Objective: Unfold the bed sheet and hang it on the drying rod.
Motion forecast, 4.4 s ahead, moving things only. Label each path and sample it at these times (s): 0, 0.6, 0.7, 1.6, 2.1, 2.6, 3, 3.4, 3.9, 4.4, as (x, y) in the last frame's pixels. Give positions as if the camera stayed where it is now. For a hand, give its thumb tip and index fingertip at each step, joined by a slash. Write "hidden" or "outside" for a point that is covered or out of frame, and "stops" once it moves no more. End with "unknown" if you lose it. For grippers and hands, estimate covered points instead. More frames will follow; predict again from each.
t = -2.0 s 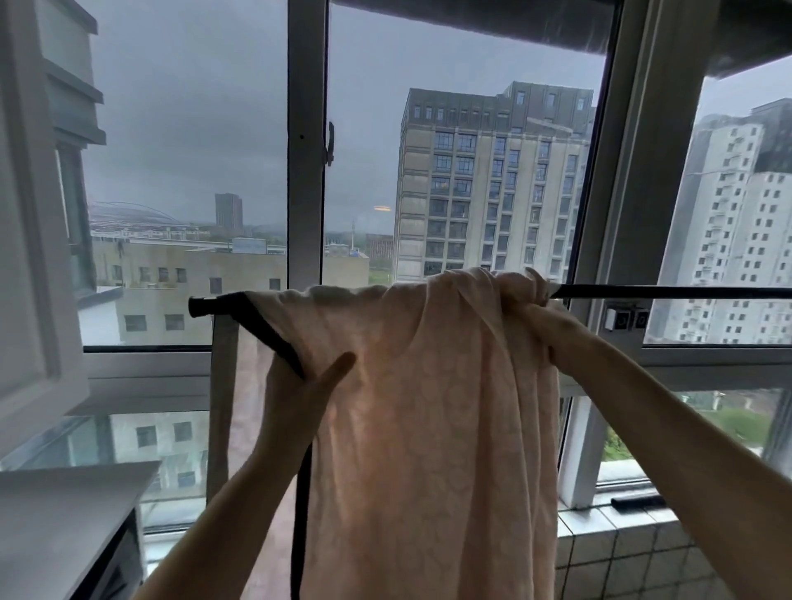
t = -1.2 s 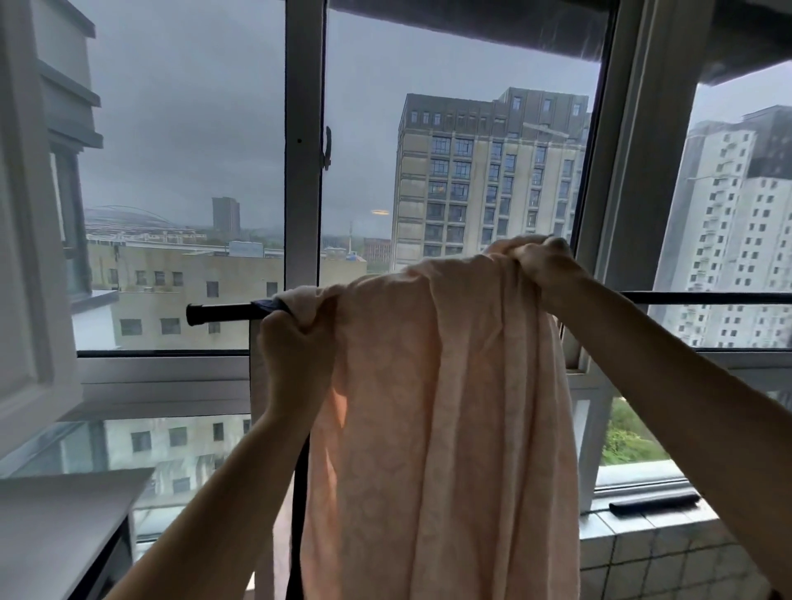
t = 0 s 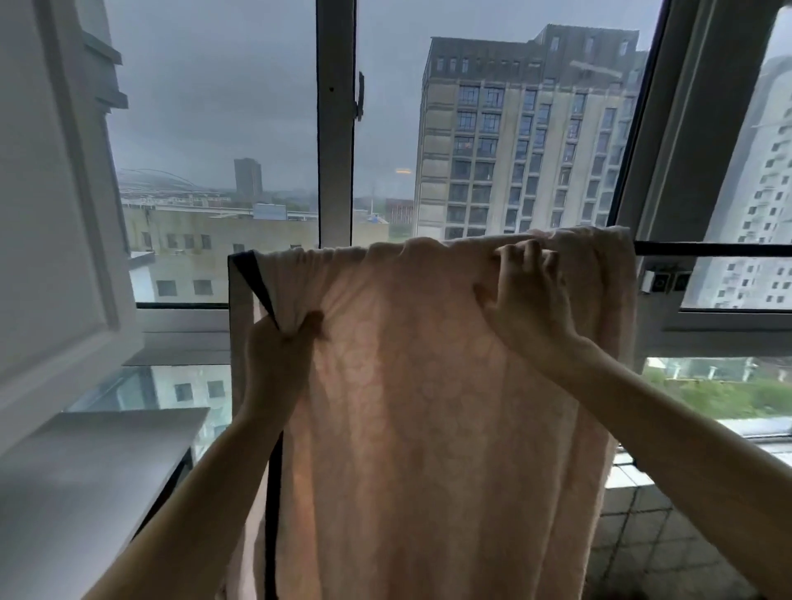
pink bed sheet with dark trim: (427, 414) (428, 419) (423, 422) (410, 405) (413, 419) (410, 410) (425, 377) (461, 376) (496, 369) (501, 358)
left hand: (319, 312)/(318, 325) (323, 475)/(316, 470) (321, 497)/(315, 499) outside (251, 388)/(253, 384) (262, 268)/(259, 261) (282, 236)/(286, 230) (303, 240)/(310, 247) (381, 244)/(367, 254) (445, 247)/(425, 242)
right hand: (474, 284)/(499, 258) (336, 409)/(382, 435) (311, 422)/(359, 448) (342, 497)/(359, 509) (344, 438)/(357, 461) (364, 268)/(368, 248) (411, 245)/(407, 245) (463, 241)/(453, 240) (551, 255)/(544, 248) (611, 251)/(616, 261)

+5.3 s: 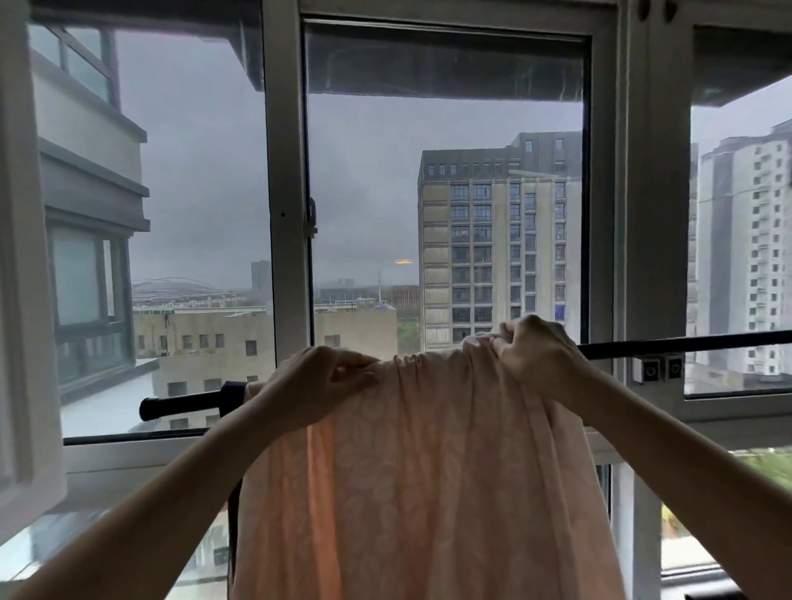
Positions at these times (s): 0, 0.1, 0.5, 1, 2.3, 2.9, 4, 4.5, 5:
pink bed sheet with dark trim: (421, 482) (418, 475) (394, 476) (339, 466) (328, 471) (431, 463) (491, 424) (471, 448) (452, 467)
left hand: (380, 374)/(382, 360) (367, 378)/(375, 361) (361, 387)/(371, 361) (343, 333)/(348, 340) (343, 332)/(344, 358) (403, 354)/(388, 366) (493, 308)/(499, 307) (498, 324)/(511, 325) (454, 353)/(449, 344)
right hand: (491, 335)/(504, 355) (481, 333)/(490, 355) (453, 331)/(455, 341) (360, 318)/(363, 334) (379, 337)/(376, 328) (555, 267)/(555, 273) (622, 183)/(615, 196) (627, 287)/(616, 290) (549, 360)/(549, 344)

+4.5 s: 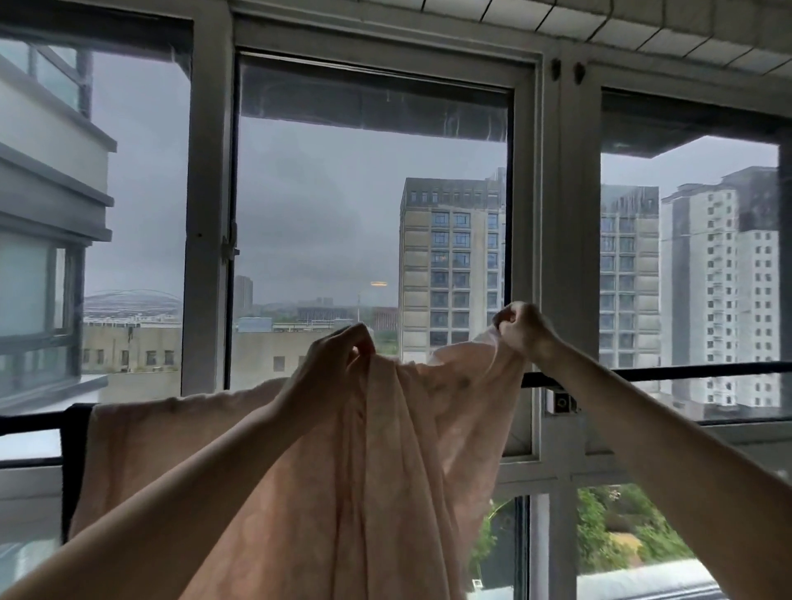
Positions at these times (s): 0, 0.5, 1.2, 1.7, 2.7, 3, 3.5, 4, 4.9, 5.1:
pink bed sheet with dark trim: (328, 482) (302, 503) (307, 488) (345, 470) (346, 483) (349, 482) (353, 474) (366, 470) (367, 478) (380, 458)
left hand: (364, 356)/(371, 357) (319, 383)/(318, 374) (298, 383)/(293, 387) (294, 373)/(281, 380) (392, 378)/(390, 381) (385, 372)/(385, 375) (379, 359)/(376, 365) (347, 355)/(348, 361) (341, 350)/(344, 354) (350, 333)/(348, 339)
right hand: (502, 323)/(495, 325) (419, 392)/(423, 377) (449, 326)/(445, 326) (527, 288)/(525, 289) (482, 382)/(477, 368) (486, 372)/(489, 369) (498, 361)/(499, 358) (566, 353)/(561, 355) (502, 340)/(500, 339) (517, 312)/(515, 314)

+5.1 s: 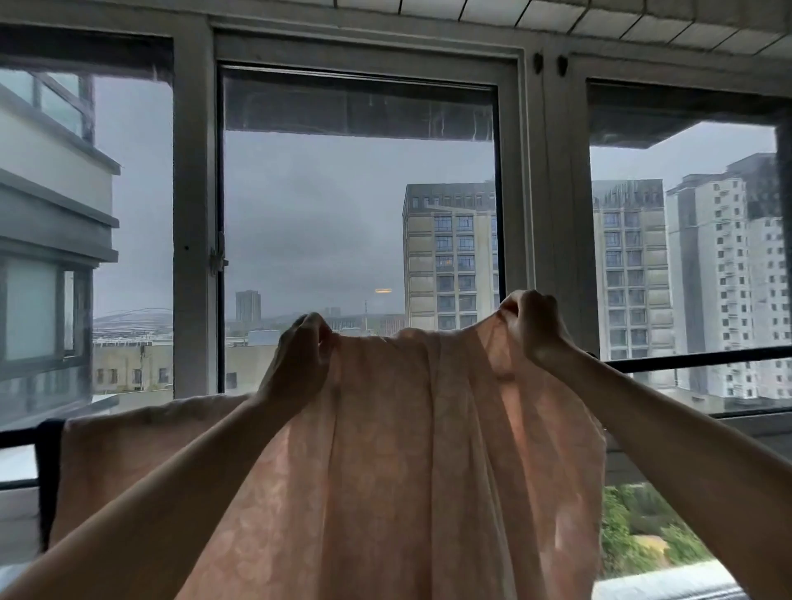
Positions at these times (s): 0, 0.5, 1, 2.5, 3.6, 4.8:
pink bed sheet with dark trim: (365, 464) (371, 494) (378, 496) (306, 533) (231, 531) (204, 540)
left hand: (330, 336)/(328, 342) (321, 361)/(315, 364) (435, 377)/(431, 364) (195, 409)/(199, 403) (50, 419)/(31, 421) (15, 425)/(13, 424)
right hand: (503, 307)/(501, 309) (557, 330)/(552, 338) (544, 370)/(527, 364) (277, 389)/(285, 380) (162, 391)/(172, 394) (122, 405)/(121, 412)

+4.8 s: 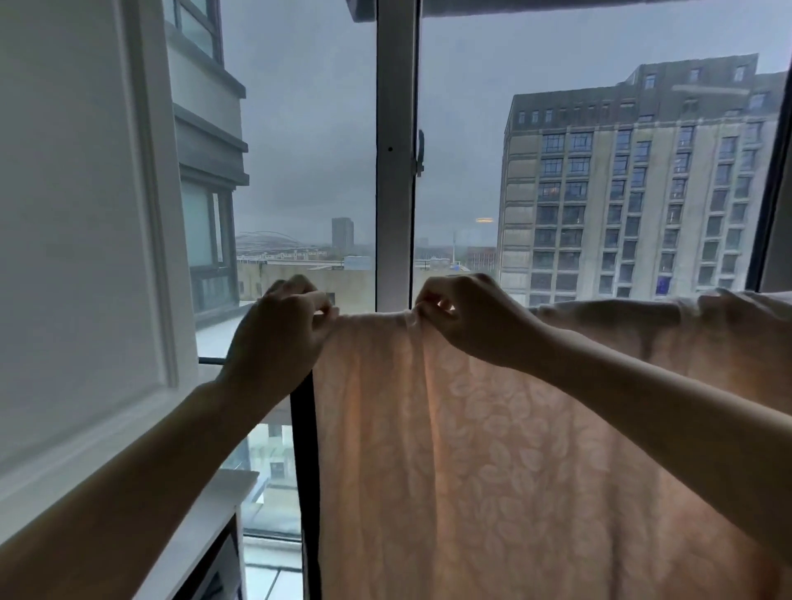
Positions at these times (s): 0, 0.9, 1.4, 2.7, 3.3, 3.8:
pink bed sheet with dark trim: (532, 452) (529, 443) (548, 445) (645, 456) (647, 431) (638, 423)
left hand: (333, 312)/(326, 311) (370, 296)/(370, 313) (432, 303)/(432, 311) (551, 297)/(538, 307) (567, 297)/(574, 294) (690, 291)/(661, 297)
right hand: (420, 304)/(416, 311) (508, 275)/(506, 280) (541, 302)/(539, 303) (660, 294)/(653, 302) (688, 291)/(676, 294) (756, 296)/(741, 294)

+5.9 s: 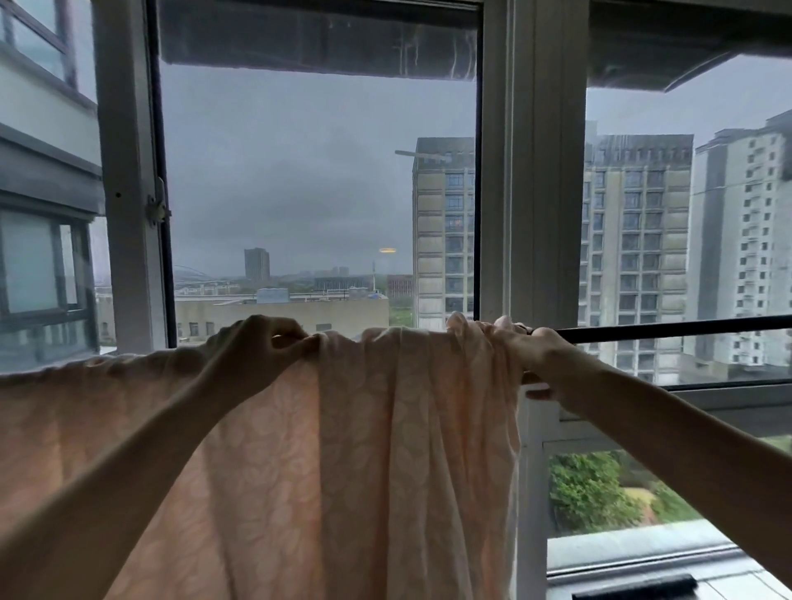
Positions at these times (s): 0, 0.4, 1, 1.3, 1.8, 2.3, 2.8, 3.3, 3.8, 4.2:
pink bed sheet with dark trim: (285, 470) (256, 469) (264, 478) (292, 458) (326, 451) (325, 466) (307, 479) (313, 477) (382, 465) (437, 453)
left hand: (318, 337)/(310, 345) (314, 337)/(300, 348) (321, 336)/(310, 342) (312, 329)/(289, 355) (309, 327)/(278, 356) (314, 327)/(302, 336) (301, 327)/(287, 343) (345, 346)/(344, 345) (445, 341)/(441, 338) (483, 345)/(475, 334)
right hand: (487, 321)/(495, 353) (423, 350)/(420, 340) (408, 336)/(409, 324) (465, 278)/(468, 264) (557, 299)/(562, 294) (484, 327)/(483, 323) (423, 318)/(424, 315) (404, 325)/(408, 325) (522, 329)/(515, 319) (558, 363)/(552, 327)

